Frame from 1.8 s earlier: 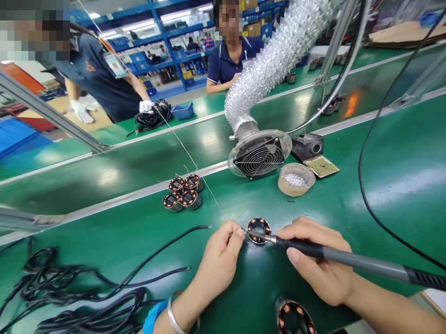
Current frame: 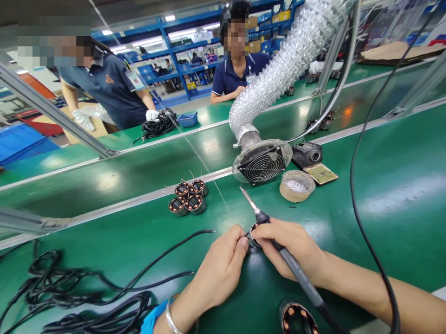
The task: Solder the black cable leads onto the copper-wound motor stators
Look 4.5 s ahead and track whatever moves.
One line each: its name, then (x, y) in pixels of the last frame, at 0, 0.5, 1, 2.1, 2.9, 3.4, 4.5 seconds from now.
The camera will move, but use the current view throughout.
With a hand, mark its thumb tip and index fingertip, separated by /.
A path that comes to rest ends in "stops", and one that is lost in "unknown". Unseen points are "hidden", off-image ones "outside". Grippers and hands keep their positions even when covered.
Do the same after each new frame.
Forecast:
grey soldering iron: (287, 257) (270, 242) (272, 241) (342, 253) (337, 280) (342, 275) (271, 240)
bundle of black cables: (108, 317) outside outside (105, 323) (110, 317) (112, 313) (117, 316)
left hand: (248, 237)/(245, 254) (254, 240)/(246, 252) (252, 234)/(245, 248) (248, 234)/(244, 251) (251, 234)/(243, 253) (250, 233)/(242, 252) (249, 227)/(241, 243)
right hand: (264, 238)/(250, 240) (261, 250)/(247, 244) (257, 249)/(252, 237) (303, 251)/(293, 241) (306, 270)/(289, 262) (307, 263)/(292, 257) (257, 231)/(246, 228)

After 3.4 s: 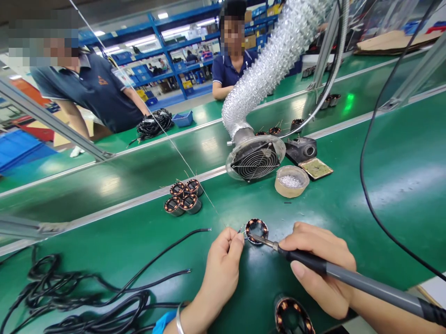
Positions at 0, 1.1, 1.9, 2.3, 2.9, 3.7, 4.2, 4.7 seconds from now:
grey soldering iron: (331, 269) (264, 236) (273, 242) (318, 266) (317, 270) (264, 251) (267, 247) (321, 257)
bundle of black cables: (105, 315) (109, 318) (119, 307) (102, 318) (102, 319) (99, 321) (99, 318) (102, 318)
left hand: (244, 231)/(237, 249) (242, 224)/(236, 240) (242, 228)/(239, 244) (241, 231)/(237, 249) (238, 231)/(235, 249) (241, 233)/(246, 242) (243, 230)/(234, 244) (239, 233)/(234, 250)
right hand: (297, 258)/(282, 253) (251, 228)/(239, 226) (255, 233)/(245, 230) (286, 251)/(266, 233) (287, 262)/(266, 258) (245, 235)/(230, 233) (250, 234)/(235, 234) (286, 253)/(269, 246)

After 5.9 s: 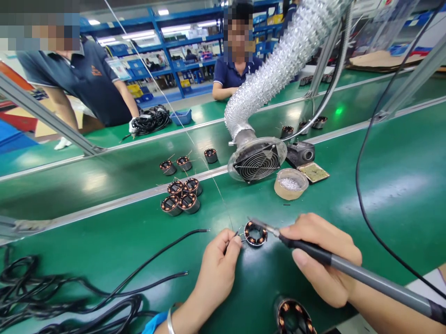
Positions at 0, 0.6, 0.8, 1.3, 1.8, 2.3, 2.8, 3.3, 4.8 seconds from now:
grey soldering iron: (334, 262) (330, 287) (326, 286) (330, 284) (333, 280) (356, 235) (278, 240) (259, 239) (266, 237)
bundle of black cables: (101, 318) (101, 317) (98, 318) (103, 314) (113, 307) (113, 308) (119, 309) (127, 304) (97, 319)
left hand: (239, 235)/(235, 252) (242, 234)/(238, 251) (242, 234)/(237, 251) (241, 234)/(237, 253) (242, 234)/(237, 254) (244, 233)/(238, 252) (241, 229)/(236, 241) (239, 228)/(234, 242) (240, 234)/(241, 240)
right hand: (300, 249)/(283, 236) (296, 273)/(277, 263) (291, 272)/(273, 262) (294, 272)/(277, 260) (298, 267)/(282, 257) (318, 215)/(312, 202) (259, 232)/(250, 226) (248, 224)/(236, 223) (248, 235)/(239, 222)

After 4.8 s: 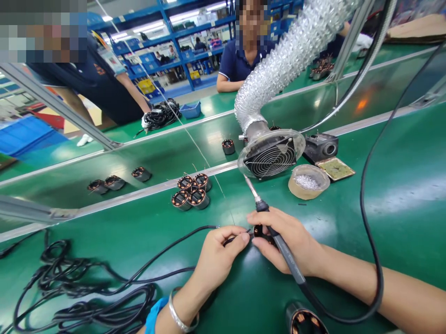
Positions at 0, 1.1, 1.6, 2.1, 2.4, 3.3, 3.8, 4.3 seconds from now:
grey soldering iron: (279, 241) hidden hidden (252, 211) (194, 117) (221, 129) (293, 207) (322, 231)
copper-wound motor stator: (261, 233) hidden hidden (232, 202) (192, 127) (201, 130) (205, 134) (205, 134)
copper-wound motor stator: (305, 321) (305, 321) (275, 271) (248, 227) (226, 189) (196, 139) stops
bundle of black cables: (111, 311) outside outside outside (50, 54) (153, 137) stops
copper-wound motor stator: (229, 147) (229, 147) (229, 147) (229, 147) (229, 147) (146, 159) (174, 170) (228, 193)
copper-wound motor stator: hidden (173, 178) (173, 178) (173, 178) (173, 178) (173, 178) (145, 139) (250, 227)
left hand: (250, 233)/(251, 239) (185, 272)/(206, 267) outside outside (45, 89)/(37, 82) (181, 158)/(177, 156) (179, 152)/(174, 149) (225, 196)/(218, 198)

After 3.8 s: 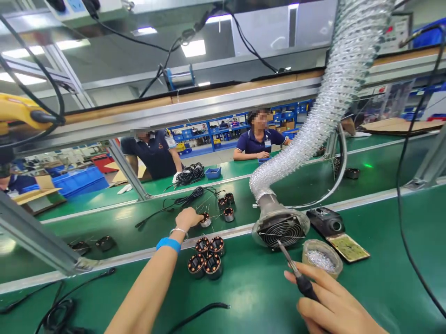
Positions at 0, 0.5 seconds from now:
grey soldering iron: (308, 289) (344, 328)
copper-wound motor stator: (214, 235) (237, 251)
copper-wound motor stator: (205, 220) (269, 299)
left hand: (204, 212)/(199, 208) (242, 265)/(235, 267)
right hand: (314, 302)/(304, 313) (324, 310)/(318, 317)

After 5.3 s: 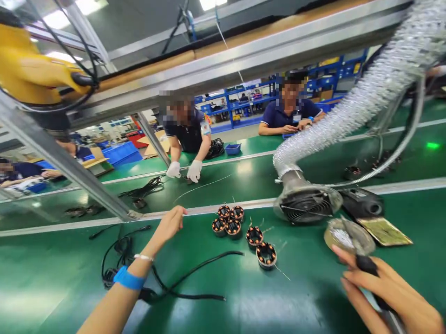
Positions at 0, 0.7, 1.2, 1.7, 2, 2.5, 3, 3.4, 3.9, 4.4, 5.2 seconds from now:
grey soldering iron: (373, 283) (348, 314) (339, 333) (323, 318) (326, 319) (332, 327) (335, 328) (331, 324) (336, 327) (335, 316) (327, 319)
copper-wound motor stator: (266, 255) (268, 256) (285, 281) (305, 306) (301, 310) (313, 320) (316, 319) (314, 318) (318, 322) (318, 318) (315, 320)
black power cable: (124, 269) (124, 269) (124, 269) (124, 269) (124, 269) (124, 269) (124, 269) (124, 269) (124, 269) (126, 273) (146, 269)
thin solder wire: (199, 187) (278, 204) (264, 218) stops
left hand: (185, 210)/(188, 216) (257, 247)/(257, 236) (282, 310)/(283, 280) (282, 296)/(287, 315) (269, 270)/(272, 275) (284, 292)/(275, 303) (296, 315)/(282, 324) (306, 311)/(292, 324) (291, 330)/outside (228, 275)/(215, 276) (283, 292)/(281, 305)
right hand: (344, 283)/(339, 282) (326, 290)/(317, 290) (305, 313)/(307, 297) (299, 315)/(303, 292) (307, 331)/(301, 298) outside/(303, 304) outside/(304, 300) outside/(302, 297) (314, 330)/(304, 296) (317, 330)/(306, 291) (309, 319)/(297, 305)

